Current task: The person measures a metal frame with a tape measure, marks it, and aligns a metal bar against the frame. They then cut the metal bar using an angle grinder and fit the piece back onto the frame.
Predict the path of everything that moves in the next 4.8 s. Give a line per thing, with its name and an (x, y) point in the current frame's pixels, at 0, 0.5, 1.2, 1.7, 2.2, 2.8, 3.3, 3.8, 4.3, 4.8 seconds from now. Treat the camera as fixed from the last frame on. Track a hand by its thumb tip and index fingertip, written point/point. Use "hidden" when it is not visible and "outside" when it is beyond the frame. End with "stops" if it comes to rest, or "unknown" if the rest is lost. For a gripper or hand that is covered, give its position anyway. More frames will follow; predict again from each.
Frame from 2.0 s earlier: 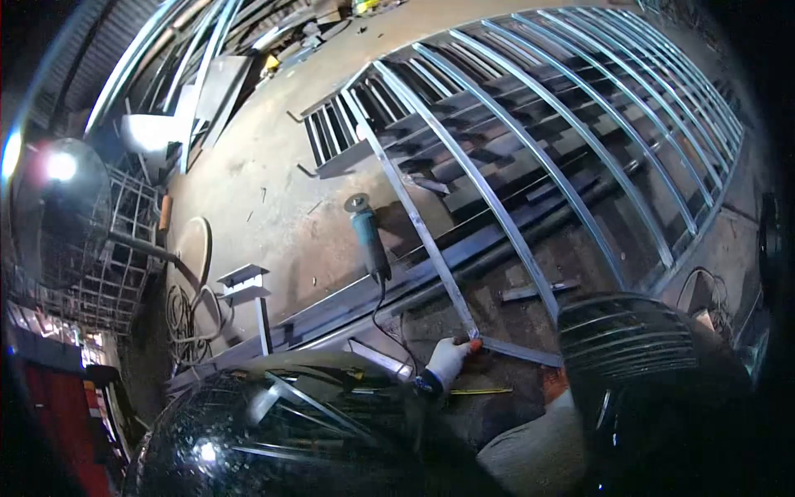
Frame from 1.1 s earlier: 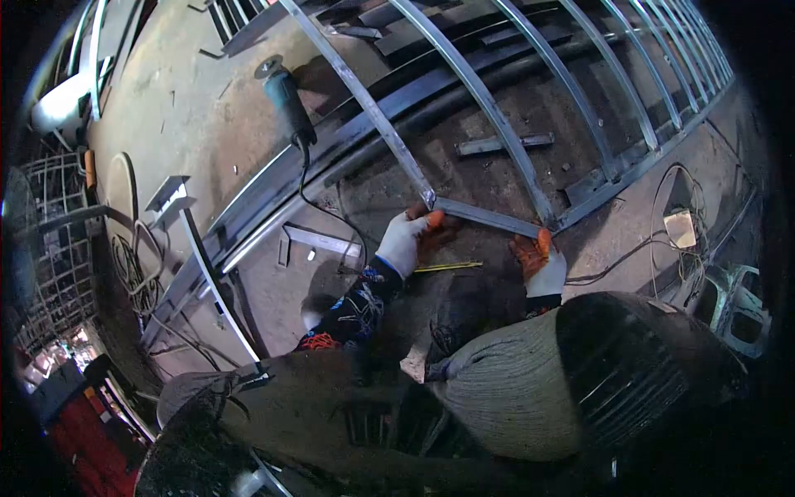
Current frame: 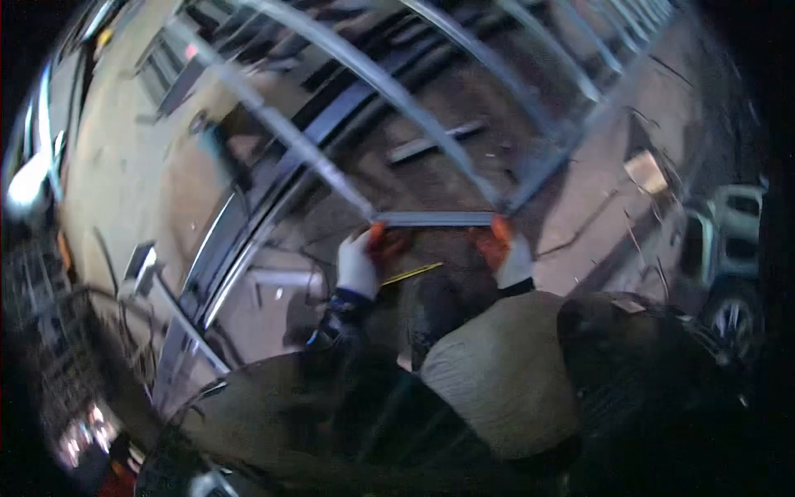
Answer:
left hand: (375, 228)/(383, 221) (367, 228)/(376, 224) (370, 227)/(377, 224) (370, 220)/(377, 219) (373, 224)/(383, 222) (361, 221)/(375, 216) (373, 228)/(381, 218) (375, 229)/(378, 221) (372, 229)/(379, 217) (381, 234)/(386, 220)
right hand: (491, 228)/(482, 221) (488, 226)/(480, 224) (497, 220)/(486, 218) (491, 208)/(478, 209) (502, 215)/(490, 216) (500, 211)/(488, 214) (525, 214)/(489, 213) (528, 212)/(485, 215) (525, 214)/(486, 215) (514, 216)/(488, 214)

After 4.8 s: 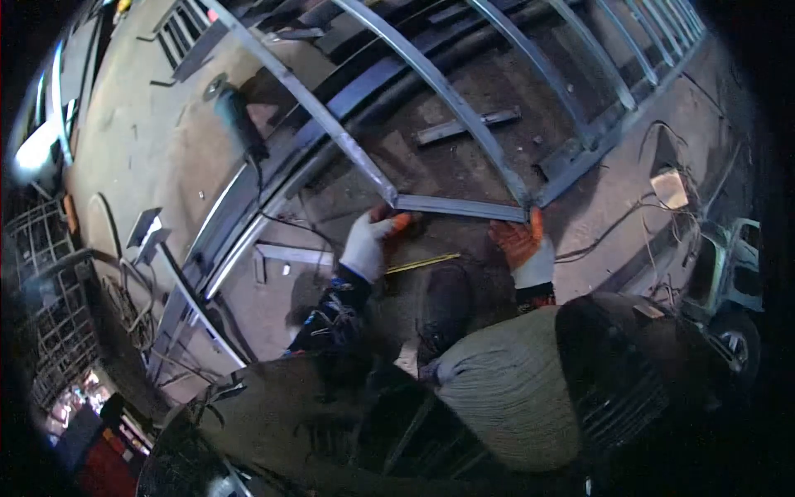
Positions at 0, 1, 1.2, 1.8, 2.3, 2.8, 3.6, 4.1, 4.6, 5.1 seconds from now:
short steel square tube: (461, 207) (459, 207) (460, 207) (459, 208) (468, 208) (438, 237) (423, 220) stops
long steel square tube: (196, 308) (196, 308) (196, 308) (196, 308) (196, 308) (196, 308) (210, 309) (181, 212) (404, 202) (399, 259)
left hand: (400, 218)/(406, 204) (398, 209)/(403, 203) (396, 208)/(403, 202) (394, 209)/(399, 203) (397, 213)/(404, 208) (295, 309)/(290, 312) (228, 346)/(228, 337) (171, 315)/(169, 290) (275, 292)/(299, 249) (315, 297)/(321, 271)
right hand: (538, 214)/(511, 209) (529, 214)/(513, 211) (529, 213)/(512, 209) (546, 210)/(519, 203) (532, 213)/(515, 208) (492, 219)/(500, 207) (477, 230)/(480, 206) (323, 186)/(314, 134) (628, 129)/(540, 55) (469, 242)/(457, 233)

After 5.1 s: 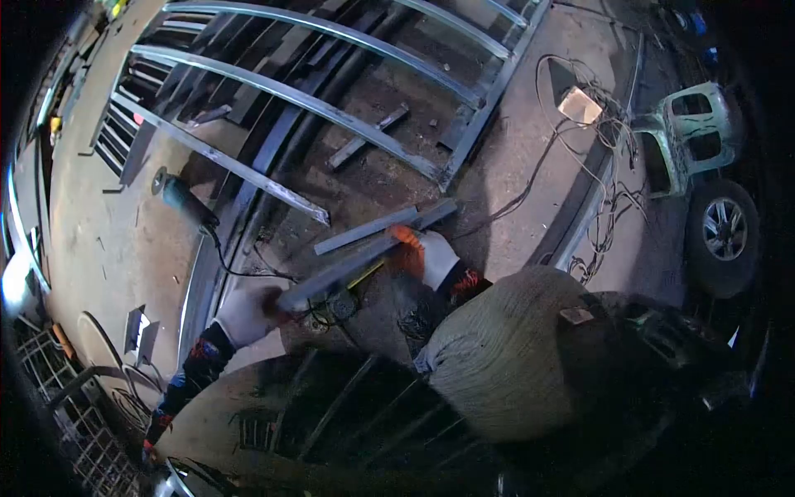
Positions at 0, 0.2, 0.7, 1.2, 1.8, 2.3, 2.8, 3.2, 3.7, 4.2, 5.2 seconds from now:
long steel square tube: (348, 265) (342, 251) (332, 237) (337, 241) (329, 241) (327, 239) (329, 239) (326, 239) (323, 239) (322, 237) (315, 235)
left hand: (289, 320)/(288, 298) (279, 294)/(277, 282) (262, 271)/(260, 267) (270, 277)/(266, 274) (270, 276)/(261, 274) (264, 273)/(259, 270) (268, 274)/(261, 272) (263, 272)/(257, 270) (262, 272)/(255, 268) (260, 268)/(253, 264) (223, 231)/(213, 221)
right hand: (401, 228)/(391, 227) (404, 215)/(393, 223) (423, 202)/(411, 204) (427, 200)/(414, 200) (442, 187)/(437, 191) stops

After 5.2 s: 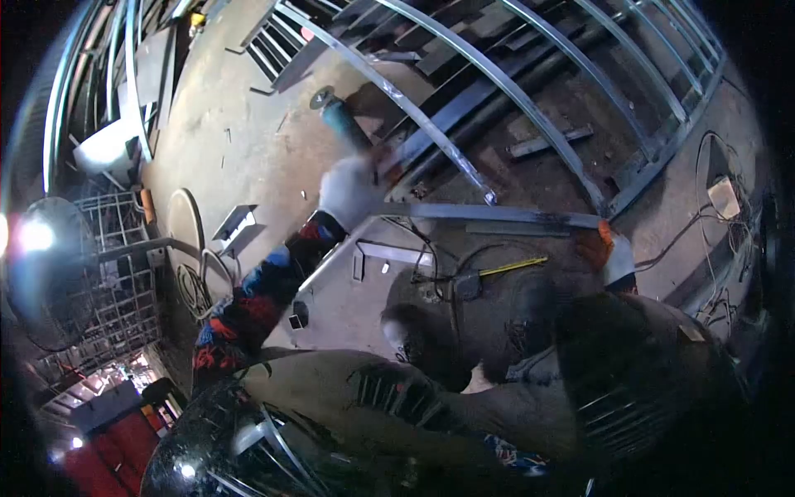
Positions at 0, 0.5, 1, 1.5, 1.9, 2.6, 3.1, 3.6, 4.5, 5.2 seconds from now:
long steel square tube: (470, 211) (460, 218) (472, 233) (478, 227) (472, 220) (477, 204) (476, 202) (478, 201) (473, 211) (473, 209)
teal angle grinder: (343, 122) (336, 124) (329, 144) stops
left hand: (396, 172)/(385, 158) (358, 141)/(352, 151) (322, 170)/(309, 151) (391, 243)/(394, 227) (384, 230)/(388, 213) (381, 197)/(389, 184) (381, 199)/(385, 186) (382, 198)/(388, 185) (419, 198)/(435, 176) (425, 193)/(437, 178)
right hand: (603, 220)/(591, 224) (606, 225)/(589, 226) (605, 224)/(591, 226) (604, 223)/(591, 226) (603, 226)/(594, 227) (601, 225)/(591, 226) (602, 221)/(590, 224) (602, 221)/(590, 223) (598, 245)/(595, 242) (596, 257)/(591, 252)

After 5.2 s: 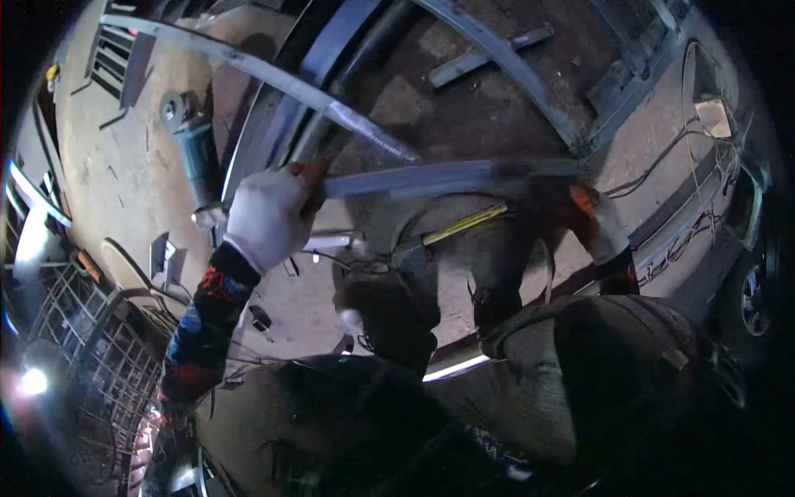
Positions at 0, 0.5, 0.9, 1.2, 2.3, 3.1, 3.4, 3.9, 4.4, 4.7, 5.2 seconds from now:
long steel square tube: (391, 181) (415, 180) (396, 192) (362, 198) (391, 187) (403, 179) stops
left hand: (316, 193)/(326, 165) (315, 199)/(323, 176) (312, 210)/(313, 193) (310, 206)/(310, 189) (320, 199)/(320, 174) stops
right hand: (571, 201)/(562, 189) (666, 241)/(670, 207) (598, 323)/(625, 272) (470, 321)/(481, 296) (323, 266)/(313, 255) (436, 188)/(431, 181) (440, 189)/(432, 184) (451, 192)/(445, 188) (431, 157)/(429, 150) (439, 171)/(433, 164) (448, 174)/(442, 169)

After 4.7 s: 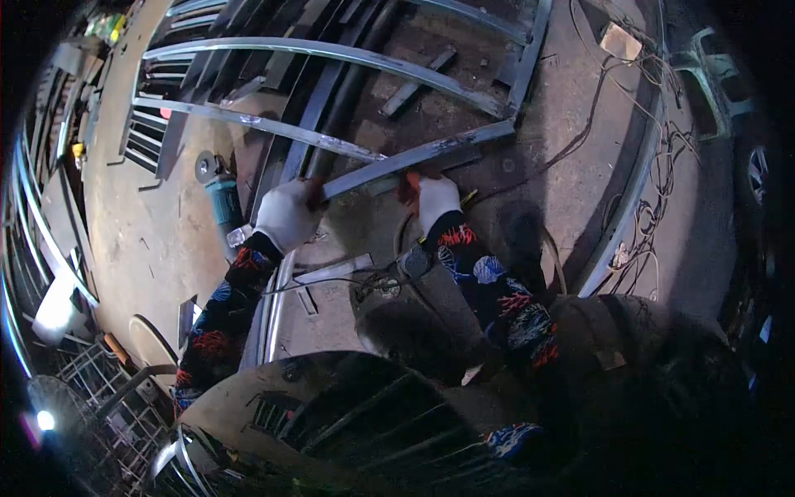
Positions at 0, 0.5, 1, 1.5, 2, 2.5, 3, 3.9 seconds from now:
long steel square tube: (375, 170) (378, 170) (312, 199) (286, 347) (285, 340) (275, 330) (275, 340) (268, 369)
teal angle grinder: (221, 201) (221, 201) (221, 201) (221, 201) (221, 201) (227, 204) (218, 211) (256, 268)
left hand: (321, 201)/(323, 185) (320, 201)/(323, 183) (273, 248)/(269, 230) (314, 406)/(309, 404) (323, 380)/(311, 384) (292, 351)/(288, 350) (296, 354)/(279, 356) (312, 316)/(298, 297)
right hand: (412, 177)/(407, 175) (416, 171)/(410, 170) (373, 242)/(372, 237) (291, 240)/(293, 226) (239, 264)/(242, 247) (214, 217)/(241, 198) (222, 216)/(223, 211) (237, 238)/(246, 237)

